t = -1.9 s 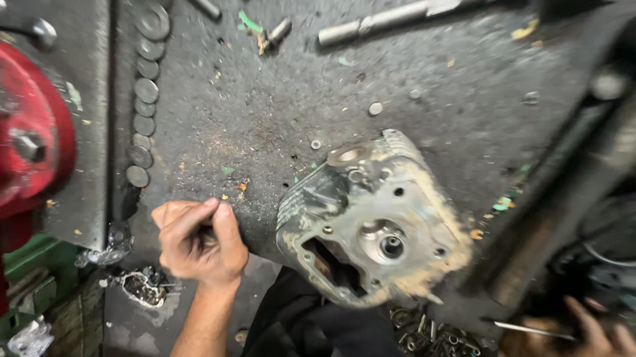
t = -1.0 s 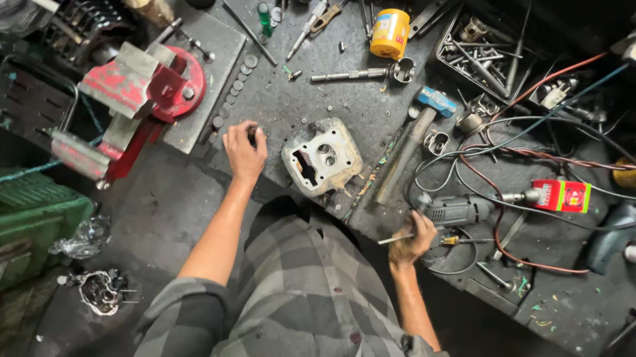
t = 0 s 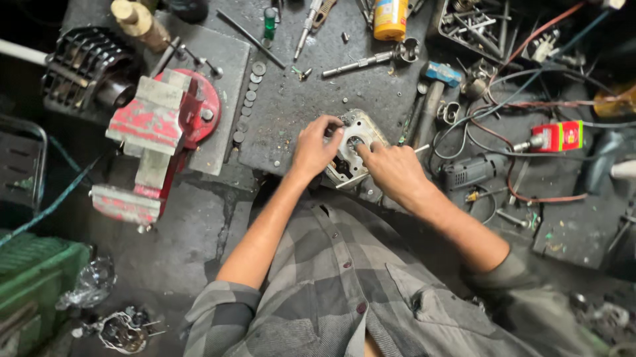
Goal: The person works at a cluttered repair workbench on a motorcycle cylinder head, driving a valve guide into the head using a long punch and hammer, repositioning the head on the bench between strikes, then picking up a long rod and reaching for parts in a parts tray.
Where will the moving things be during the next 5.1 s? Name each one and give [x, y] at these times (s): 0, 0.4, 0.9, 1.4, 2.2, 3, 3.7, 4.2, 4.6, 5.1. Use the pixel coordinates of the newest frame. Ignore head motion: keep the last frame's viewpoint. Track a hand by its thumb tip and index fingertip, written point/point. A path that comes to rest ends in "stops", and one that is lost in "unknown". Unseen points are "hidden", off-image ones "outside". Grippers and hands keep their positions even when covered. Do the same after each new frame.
T-handle valve seat cutter: [378, 162] [376, 169] [379, 174] [372, 161] [382, 181] [373, 178] [372, 160] [377, 179] [377, 180] [368, 161]
left hand: [340, 130]/[337, 123] [347, 135]/[345, 129] [345, 136]/[344, 130] [337, 137]/[333, 131] [340, 142]/[337, 139] [337, 145]/[335, 142] [337, 143]/[336, 140] [337, 145]/[336, 142] [337, 149]/[338, 144] [337, 144]/[337, 140]
right hand: [378, 165]/[372, 153] [369, 174]/[373, 158] [367, 174]/[370, 172] [389, 186]/[377, 146] [366, 174]/[373, 175] [365, 191]/[369, 163] [389, 154]/[402, 133] [364, 179]/[369, 163] [362, 174]/[365, 174] [377, 186]/[376, 148]

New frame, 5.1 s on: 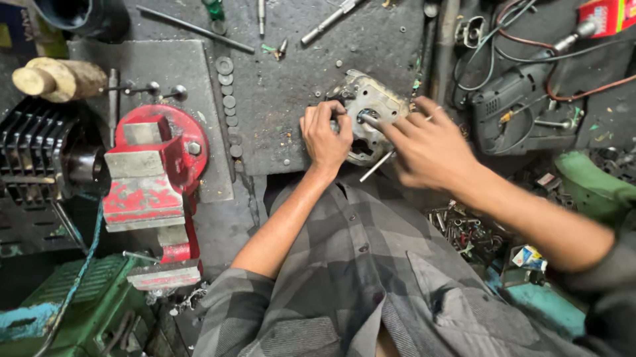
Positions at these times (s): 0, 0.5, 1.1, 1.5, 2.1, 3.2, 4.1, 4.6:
T-handle valve seat cutter: [388, 135] [390, 154] [393, 137] [396, 148] [396, 138] [398, 140] [394, 145] [390, 133]
right hand: [403, 159]/[393, 118] [385, 169]/[387, 142] [423, 149]/[432, 101] [386, 172]/[387, 135] [413, 122]/[411, 108] [398, 128]/[396, 119] [387, 149]/[387, 143] [426, 144]/[439, 97]

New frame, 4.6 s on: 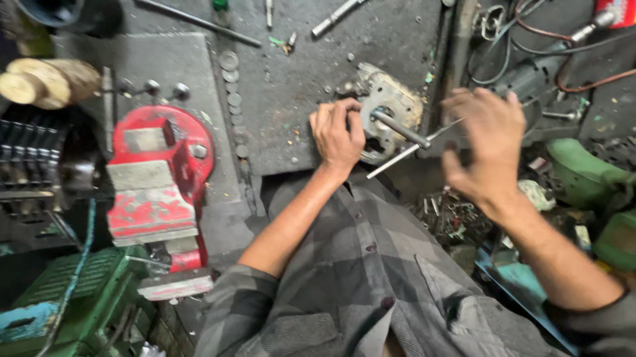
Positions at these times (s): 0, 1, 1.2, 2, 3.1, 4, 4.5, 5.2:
T-handle valve seat cutter: [407, 134] [409, 137] [406, 136] [408, 137] [497, 102] hidden hidden [485, 109]
left hand: [352, 110]/[357, 107] [352, 114]/[355, 111] [351, 111]/[353, 108] [357, 114]/[357, 113] [276, 127]/[274, 124] [267, 176]/[259, 188] [264, 168]/[261, 174] [267, 126]/[259, 124]
right hand: [445, 146]/[463, 98] [431, 124]/[433, 103] [441, 157]/[424, 116] [407, 111]/[377, 123] [489, 102]/[492, 87] [506, 123]/[516, 114] unknown

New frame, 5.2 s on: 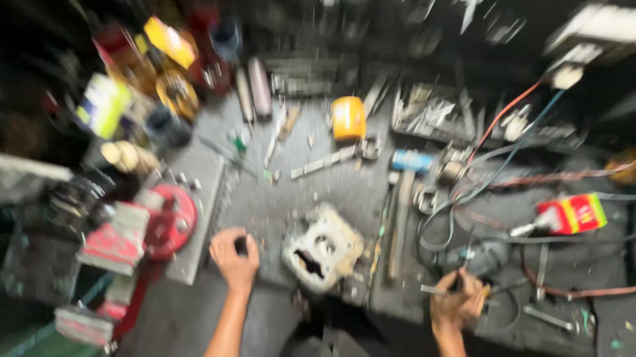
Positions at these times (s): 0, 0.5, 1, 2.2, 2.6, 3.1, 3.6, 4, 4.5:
T-handle valve seat cutter: [458, 286] [443, 257] [428, 229] [361, 294] [351, 279] [349, 273] [355, 277] [349, 264] [337, 264]
left hand: [249, 237]/[242, 232] [248, 217]/[235, 215] [291, 209]/[285, 182] [308, 229]/[310, 219] [309, 233]/[312, 226] [316, 232]/[317, 226] [318, 239]/[315, 232] [316, 232]/[313, 226] [318, 232]/[315, 226]
right hand: [457, 273]/[465, 273] [452, 224]/[466, 217] [422, 204]/[417, 190] [358, 295]/[353, 271] [357, 286]/[346, 258] [350, 267]/[351, 254] [348, 279]/[352, 272] [371, 241]/[364, 241] [356, 286]/[336, 251]

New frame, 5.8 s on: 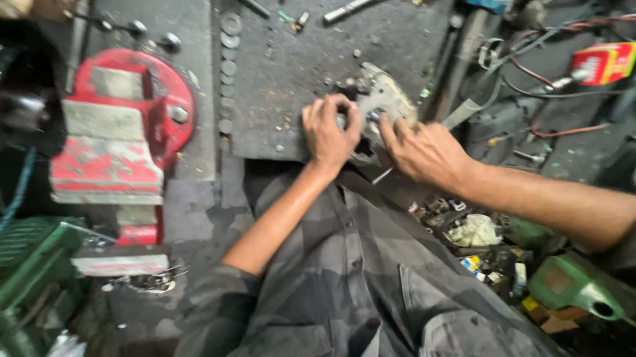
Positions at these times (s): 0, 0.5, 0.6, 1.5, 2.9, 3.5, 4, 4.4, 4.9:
T-handle valve seat cutter: [405, 145] [404, 147] [405, 143] [406, 160] [411, 155] [403, 139] [403, 155] [404, 151] [402, 138]
left hand: [354, 107]/[346, 104] [359, 114]/[352, 113] [359, 110]/[351, 109] [354, 115]/[353, 120] [351, 112]/[345, 104] [348, 100]/[343, 94] [350, 113]/[350, 110] [351, 116]/[352, 111] [348, 107]/[346, 101]
right hand: [397, 151]/[391, 118] [404, 129]/[391, 145] [404, 122]/[385, 131] [395, 175]/[397, 130] [393, 180]/[394, 131] [440, 146]/[453, 103] [396, 172]/[394, 128] [399, 142]/[385, 136] [402, 165]/[395, 116]

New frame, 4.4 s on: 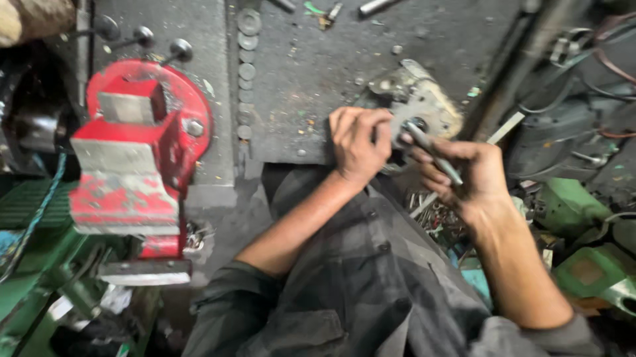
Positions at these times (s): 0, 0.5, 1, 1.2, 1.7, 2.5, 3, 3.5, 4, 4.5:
T-handle valve seat cutter: [441, 163] [441, 150] [441, 164] [444, 156] [442, 152] [440, 155] [435, 161] [441, 153] [432, 154] [438, 156]
left hand: [383, 118]/[385, 115] [380, 107]/[379, 101] [391, 127]/[396, 126] [386, 118]/[393, 119] [382, 113]/[389, 114] [381, 110]/[388, 113] [382, 119]/[390, 120] [382, 110]/[388, 113] stops
right hand: [436, 152]/[421, 139] [437, 176]/[436, 123] [438, 157]/[429, 148] [449, 144]/[433, 127] [430, 161]/[431, 119] [491, 163]/[527, 123] [418, 181]/[432, 141] [476, 147]/[489, 113] [415, 167]/[427, 136] [439, 143]/[427, 133]

